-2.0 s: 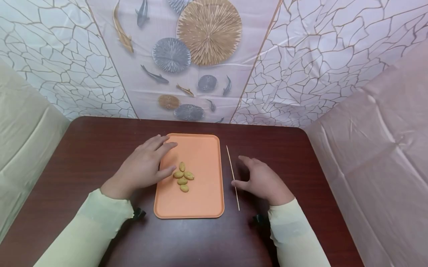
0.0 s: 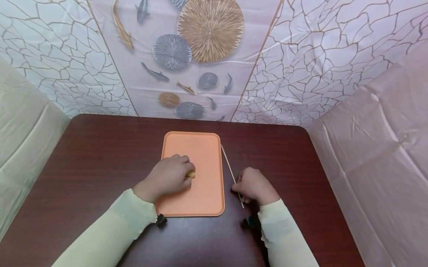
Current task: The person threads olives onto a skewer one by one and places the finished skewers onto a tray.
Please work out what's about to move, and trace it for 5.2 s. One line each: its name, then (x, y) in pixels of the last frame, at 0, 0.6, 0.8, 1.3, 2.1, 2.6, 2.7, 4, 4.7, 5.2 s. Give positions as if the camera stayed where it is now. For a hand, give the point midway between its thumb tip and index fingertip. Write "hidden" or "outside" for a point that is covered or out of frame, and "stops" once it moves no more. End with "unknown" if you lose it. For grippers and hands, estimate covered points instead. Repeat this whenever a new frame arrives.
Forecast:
thin wooden skewer: (233, 176) (238, 161) (237, 154) (219, 151) (206, 155) (201, 160) stops
green olive: (191, 175) (193, 172) (194, 168) (188, 149) (175, 141) (172, 141) (171, 141) (171, 143) (173, 144) (174, 146)
left hand: (194, 175) (198, 173) (200, 168) (195, 148) (181, 141) (178, 140) (177, 140) (177, 144) (179, 145) (181, 147)
right hand: (242, 188) (248, 177) (245, 170) (232, 162) (222, 167) (220, 172) stops

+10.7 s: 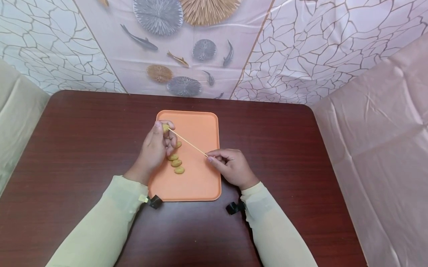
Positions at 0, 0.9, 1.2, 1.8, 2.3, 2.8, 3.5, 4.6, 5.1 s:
thin wooden skewer: (194, 147) (194, 148) (193, 148) (194, 144) (193, 141) (194, 140) (193, 138) (202, 134) (198, 138)
green olive: (165, 128) (167, 129) (168, 129) hidden hidden hidden hidden (210, 144) (208, 146)
green olive: (178, 144) (178, 144) (178, 144) (178, 144) (178, 144) (178, 144) (178, 144) (175, 143) (171, 133)
left hand: (173, 125) (174, 127) (175, 128) (193, 136) (202, 143) (209, 148) (213, 149) (184, 141) (180, 129)
right hand: (211, 157) (211, 159) (211, 159) (210, 157) (211, 156) (213, 156) (213, 154) (220, 147) (218, 149)

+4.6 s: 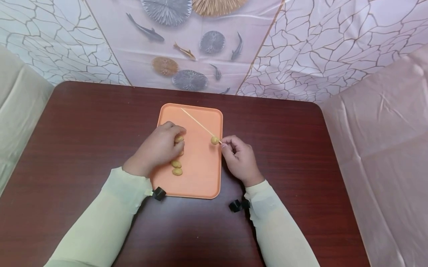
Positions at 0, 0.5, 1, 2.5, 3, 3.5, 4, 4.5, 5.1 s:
thin wooden skewer: (207, 130) (203, 133) (201, 134) (200, 135) stops
green olive: (179, 138) (176, 128) (172, 118) (171, 116) (172, 119) (173, 120) (174, 121) (190, 129) (190, 129)
left hand: (188, 136) (185, 124) (179, 116) (176, 116) (178, 119) (180, 120) (181, 121) (195, 129) (197, 130)
right hand: (225, 144) (223, 145) (222, 146) (220, 147) stops

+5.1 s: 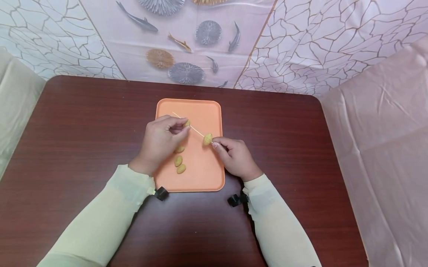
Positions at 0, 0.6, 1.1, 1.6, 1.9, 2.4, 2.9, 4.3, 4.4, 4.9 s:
green olive: (187, 124) (195, 129) (198, 132) (199, 133) (200, 133) (200, 132) (202, 134) stops
green olive: (180, 149) (180, 149) (180, 149) (180, 149) (180, 149) (180, 149) (180, 149) (169, 116) stops
left hand: (194, 125) (201, 130) (204, 133) (206, 135) (206, 135) (205, 132) (186, 139) (176, 115) (175, 114) (175, 112)

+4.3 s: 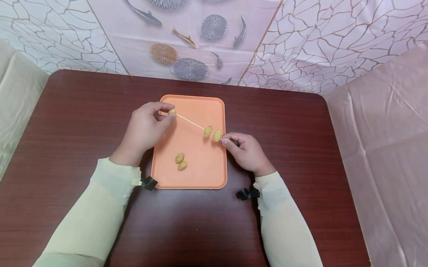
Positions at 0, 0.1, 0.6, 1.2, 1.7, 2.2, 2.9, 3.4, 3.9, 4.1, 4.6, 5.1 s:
green olive: (208, 131) (208, 131) (208, 131) (208, 131) (208, 132) (207, 132) (207, 132) (207, 132) (214, 125) stops
green olive: (172, 113) (172, 111) (172, 109) (172, 108) (172, 111) (174, 113) (175, 115) (176, 115) (171, 103) (175, 108) stops

